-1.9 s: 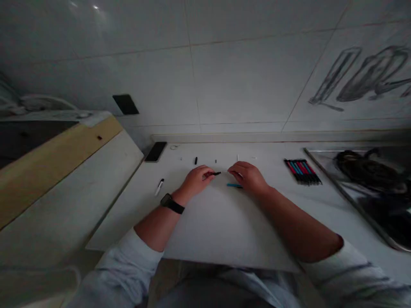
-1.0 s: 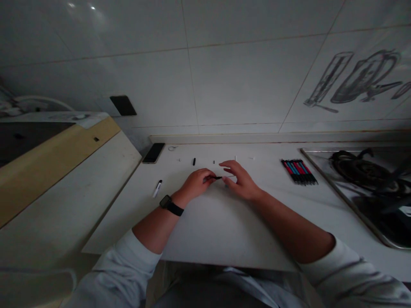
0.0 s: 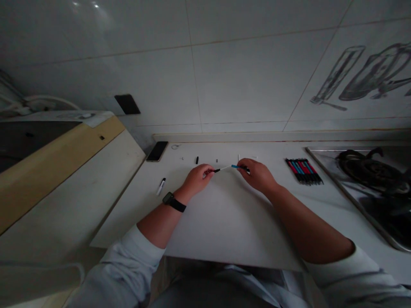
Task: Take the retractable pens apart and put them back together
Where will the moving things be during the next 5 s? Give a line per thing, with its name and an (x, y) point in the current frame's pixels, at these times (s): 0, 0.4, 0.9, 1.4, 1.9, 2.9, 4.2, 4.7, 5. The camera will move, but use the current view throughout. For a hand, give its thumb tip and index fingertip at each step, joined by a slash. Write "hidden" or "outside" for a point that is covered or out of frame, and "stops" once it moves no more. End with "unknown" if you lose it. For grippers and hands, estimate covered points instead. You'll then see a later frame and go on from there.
blue pen barrel: (240, 167) (238, 171) (232, 176) (232, 176) (233, 173) (232, 175) (232, 175) (237, 163) (253, 157)
black pen grip section: (215, 171) (216, 172) (221, 176) (220, 176) (219, 173) (219, 174) (218, 174) (225, 172) (246, 171)
right hand: (239, 169)/(238, 168) (237, 172)/(235, 171) (233, 177)/(230, 176) (232, 177)/(229, 176) (233, 175)/(229, 175) (232, 176)/(229, 175) (233, 176)/(229, 174) (241, 161)/(242, 161) (254, 152)/(258, 146)

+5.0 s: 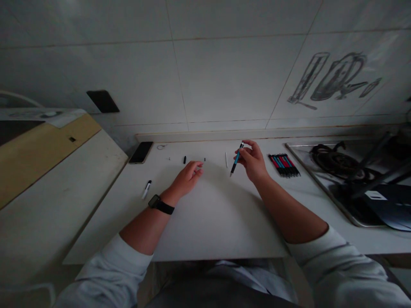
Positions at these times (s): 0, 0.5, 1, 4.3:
left hand: (202, 171)/(203, 166) (202, 172)/(204, 167) (203, 173)/(205, 169) (205, 178)/(206, 179)
right hand: (239, 150)/(243, 144) (240, 150)/(242, 145) (241, 149)/(244, 145) (269, 159)/(267, 156)

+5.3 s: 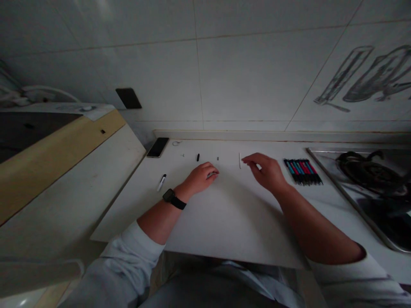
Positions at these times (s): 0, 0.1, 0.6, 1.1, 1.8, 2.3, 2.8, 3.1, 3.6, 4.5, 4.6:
white pen barrel: (161, 181) (161, 181) (161, 183) (209, 178) (223, 177) (230, 175) (232, 169) (231, 170) (231, 170) (225, 172) (226, 173)
small silver pen tip: (183, 155) (183, 155) (183, 155) (183, 155) (183, 155) (183, 157) (183, 159) (185, 161) (196, 167) hidden hidden
left hand: (216, 175)/(218, 175) (211, 171)/(213, 171) (165, 182)/(158, 183) (210, 181)/(211, 180) (219, 179)/(219, 168) (186, 161)/(184, 155) (183, 162)/(184, 161) (186, 162)/(187, 162) (197, 170)/(198, 169) (225, 169)/(222, 172) (227, 170)/(224, 173)
right hand: (250, 162)/(242, 162) (237, 176)/(229, 177) (234, 181)/(227, 183) (228, 183)/(221, 176) (228, 182)/(223, 181) (230, 178)/(226, 178) (230, 176)/(229, 174) (229, 177)/(229, 175) (232, 176)/(229, 173) (256, 160)/(254, 152) (259, 161)/(255, 154)

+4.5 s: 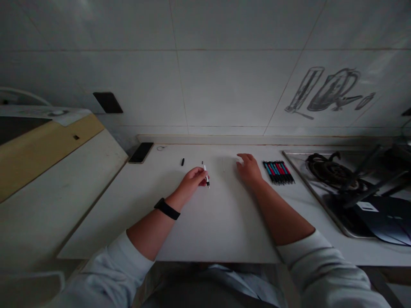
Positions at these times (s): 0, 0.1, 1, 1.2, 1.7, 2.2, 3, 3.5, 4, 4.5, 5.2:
white pen barrel: (206, 175) (208, 177) (210, 181) (211, 181) (215, 181) (215, 180) (215, 174) (227, 174) (225, 180) hidden hidden
small silver pen tip: hidden hidden (185, 176) (185, 176) (185, 176) (185, 176) (185, 176) (185, 176) (187, 175) (170, 163) (175, 161)
small white pen clicker piece: (238, 158) (238, 158) (222, 165) (218, 169) (215, 171) (216, 171) (217, 169) hidden hidden hidden hidden
left hand: (208, 173)/(206, 176) (210, 173)/(207, 177) (214, 179)/(212, 181) (215, 180)/(214, 181) (217, 181)/(217, 178) (216, 181)/(217, 177) (213, 176)/(214, 176) (187, 163)/(187, 162) (189, 176)/(190, 176) (171, 165)/(174, 164) (177, 162)/(179, 160)
right hand: (238, 162)/(237, 155) (241, 163)/(238, 157) (221, 166)/(217, 168) (217, 169)/(212, 171) (215, 173)/(208, 174) (215, 174)/(207, 173) (217, 172)/(215, 171) (220, 175)/(218, 172) (223, 183)/(222, 182) (203, 180)/(199, 176) (186, 164)/(185, 164)

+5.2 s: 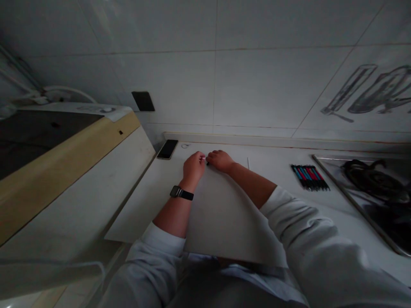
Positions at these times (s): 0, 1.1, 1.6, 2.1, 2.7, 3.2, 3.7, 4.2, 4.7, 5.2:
black pen grip section: (208, 163) (240, 170) (238, 172) (238, 174) (239, 174) (236, 172) (236, 172) (235, 172) (234, 175) (225, 168)
small silver pen tip: (203, 159) (230, 169) (231, 172) (232, 174) (232, 173) (231, 171) (230, 172) (230, 172) (229, 174) hidden
left hand: (203, 160)/(205, 158) (229, 170)/(228, 170) (229, 171)/(228, 174) (230, 172)/(227, 179) (231, 173)/(229, 177) (229, 172)/(228, 172) (228, 173)/(228, 172) (229, 173)/(229, 174) (230, 177)/(230, 171) (222, 171)/(223, 173)
right hand: (210, 162)/(209, 162) (241, 174)/(235, 171) (240, 175)/(234, 173) (239, 176)/(235, 174) (239, 177)/(237, 176) (239, 176)/(236, 172) (238, 176)/(236, 172) (239, 175)/(237, 175) (238, 176)/(236, 176) (238, 176)/(234, 172)

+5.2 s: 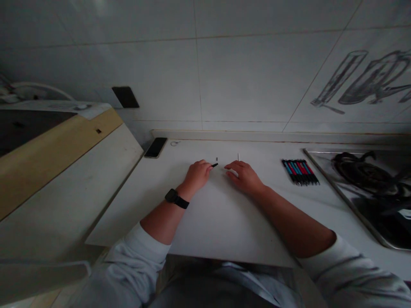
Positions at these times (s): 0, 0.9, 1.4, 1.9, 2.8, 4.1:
black pen grip section: (214, 165) (212, 164) (219, 169) stops
small pen spring: (217, 159) (225, 163) (230, 166) (228, 168) hidden hidden
white ink refill: (238, 157) (238, 157) (238, 157) (238, 157) (238, 160) (230, 170)
left hand: (211, 168)/(213, 170) (210, 166)/(213, 166) (218, 173)/(219, 171) stops
right hand: (228, 173)/(224, 170) (220, 159)/(220, 160) (231, 164)/(231, 164) (228, 168)/(228, 168) (244, 166)/(237, 166) (234, 170)/(230, 171)

